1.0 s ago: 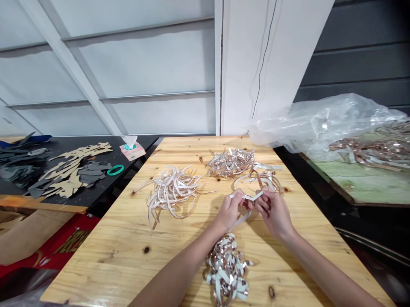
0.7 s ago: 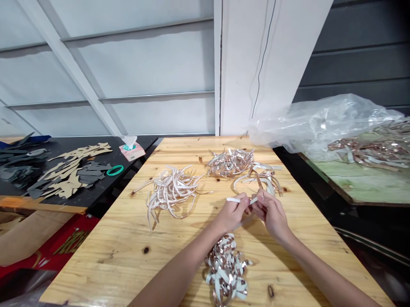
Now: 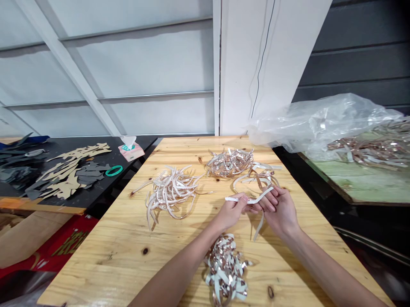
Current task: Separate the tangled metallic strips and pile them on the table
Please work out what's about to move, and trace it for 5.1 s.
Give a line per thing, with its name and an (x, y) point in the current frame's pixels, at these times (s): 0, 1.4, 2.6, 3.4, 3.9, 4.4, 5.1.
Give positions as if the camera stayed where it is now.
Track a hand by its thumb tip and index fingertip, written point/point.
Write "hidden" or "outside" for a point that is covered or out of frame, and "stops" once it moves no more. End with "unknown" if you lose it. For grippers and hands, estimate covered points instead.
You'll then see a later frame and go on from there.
white strip with metallic edge: (252, 201) (234, 186) (246, 198) (249, 195) (249, 204) (244, 199) (243, 198)
left hand: (250, 197)/(253, 208) (228, 185)/(234, 188) (242, 193)/(244, 207) (238, 190)/(249, 202) (248, 198)/(260, 214) (239, 192)/(249, 210) (240, 192)/(248, 208)
right hand: (272, 186)/(277, 196) (270, 180)/(260, 187) (254, 195)/(258, 206) (275, 190)/(281, 199) (264, 196)/(269, 209) (246, 203)/(253, 199) (242, 202)/(249, 203)

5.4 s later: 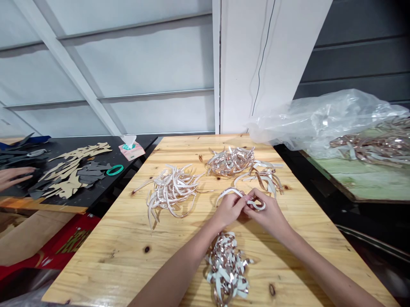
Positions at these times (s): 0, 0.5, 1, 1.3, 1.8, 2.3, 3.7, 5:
left hand: (249, 196)/(248, 208) (248, 196)/(250, 211) (242, 190)/(249, 205) stops
right hand: (244, 205)/(248, 204) (244, 204)/(246, 204) (247, 200)/(247, 200) (246, 202)/(245, 196) (246, 203)/(244, 198) (251, 194)/(251, 196) (246, 199)/(249, 210) (262, 185)/(266, 196)

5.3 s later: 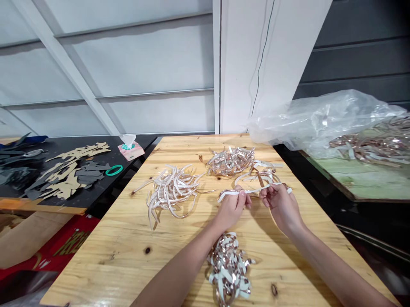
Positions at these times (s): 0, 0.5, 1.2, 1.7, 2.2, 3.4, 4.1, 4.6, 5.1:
white strip with metallic edge: (250, 192) (239, 190) (233, 190) (227, 184) (231, 184) (241, 193) (242, 187) stops
peeled foil backing strip: hidden hidden (257, 197) (244, 212) hidden hidden hidden hidden hidden
left hand: (245, 192)/(251, 202) (235, 186)/(244, 193) (242, 190)/(244, 194) (237, 183)/(238, 194) (244, 188)/(243, 195) (256, 205)/(250, 217) (250, 195)/(251, 203) (253, 197)/(253, 206) (253, 196)/(251, 206)
right hand: (269, 184)/(273, 192) (264, 185)/(268, 195) (254, 192)/(258, 194) (237, 224)/(235, 220) (233, 280)/(210, 261) (252, 198)/(251, 200) (255, 198)/(249, 195) stops

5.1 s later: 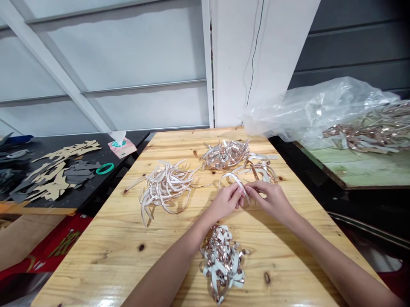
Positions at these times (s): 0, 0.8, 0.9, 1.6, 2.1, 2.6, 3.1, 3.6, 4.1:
white strip with metallic edge: (236, 178) (235, 177) (235, 178) (234, 176) (234, 177) (235, 179) (236, 180) (235, 180) (169, 167)
left hand: (246, 189)/(244, 199) (246, 190)/(243, 201) (245, 190)/(243, 201) (244, 188)/(243, 198) (244, 188)/(241, 198) (242, 187)/(240, 199) (245, 190)/(241, 202) (242, 187)/(239, 199) (172, 166)/(181, 171)
right hand: (248, 189)/(243, 191) (247, 191)/(244, 195) (247, 190)/(243, 195) (246, 190)/(242, 195) (246, 190)/(243, 196) (243, 190)/(243, 194) (244, 185)/(248, 194) (250, 182)/(249, 191) (237, 203)/(244, 211)

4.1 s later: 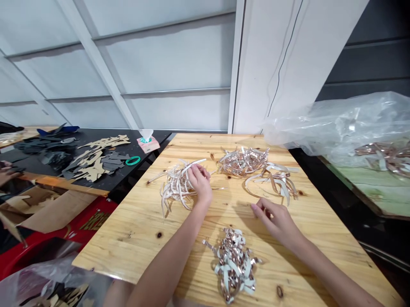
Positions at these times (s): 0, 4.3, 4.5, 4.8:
white strip with metallic edge: (192, 165) (203, 197) stops
left hand: (195, 164)/(202, 170) (245, 186)/(245, 203) (228, 179)/(237, 189) (231, 177)/(233, 186)

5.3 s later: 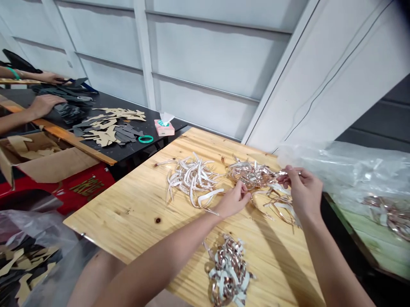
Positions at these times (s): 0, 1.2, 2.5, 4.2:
rose-gold metallic strip: (281, 177) (256, 217) (263, 205) (270, 207)
left hand: (253, 195)/(249, 193) (264, 203)/(257, 202) (265, 205)/(258, 201) (264, 204)/(261, 215)
right hand: (287, 167)/(284, 172) (255, 207)/(249, 211) (264, 209)/(263, 215) unknown

